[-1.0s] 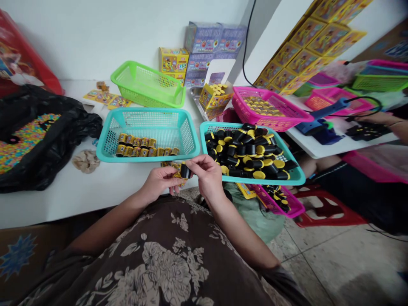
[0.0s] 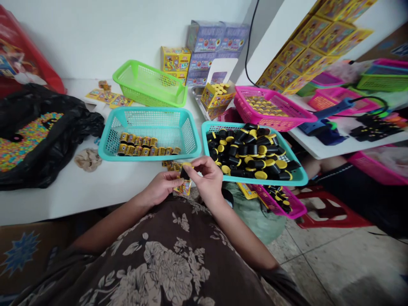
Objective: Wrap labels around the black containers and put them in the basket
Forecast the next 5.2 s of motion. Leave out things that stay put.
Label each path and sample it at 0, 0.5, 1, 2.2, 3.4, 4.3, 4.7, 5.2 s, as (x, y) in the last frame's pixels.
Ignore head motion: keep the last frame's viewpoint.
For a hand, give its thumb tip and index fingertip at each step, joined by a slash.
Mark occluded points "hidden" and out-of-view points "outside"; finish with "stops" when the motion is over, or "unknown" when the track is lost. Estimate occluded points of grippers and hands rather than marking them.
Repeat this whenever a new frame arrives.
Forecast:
black container with yellow lid: (186, 172) (187, 182) (195, 177) (181, 174) (183, 175) (183, 177) (178, 178) (178, 179)
yellow printed label: (181, 182) (174, 173) (177, 173) (178, 181) (179, 184) (177, 184) (173, 182) (172, 182)
left hand: (185, 181)/(186, 181) (175, 170)/(173, 174) (177, 177)/(166, 181) (182, 185)/(176, 182) (179, 179)/(184, 181) (180, 175)/(182, 179) (178, 175)/(178, 179) (177, 174)/(177, 180)
right hand: (185, 166)/(193, 168) (181, 171)/(182, 172) (191, 170)/(187, 169) (178, 171)/(179, 165) (180, 171)/(184, 171) (184, 174)/(191, 175) (180, 177)/(185, 180) (182, 178)/(184, 175)

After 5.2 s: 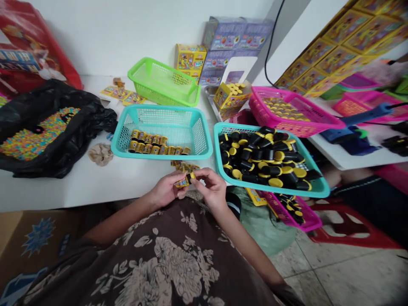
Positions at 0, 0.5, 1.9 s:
yellow printed label: (182, 182) (187, 184) (187, 174)
left hand: (188, 175)/(186, 181) (185, 172)/(185, 178) (187, 167)/(191, 170)

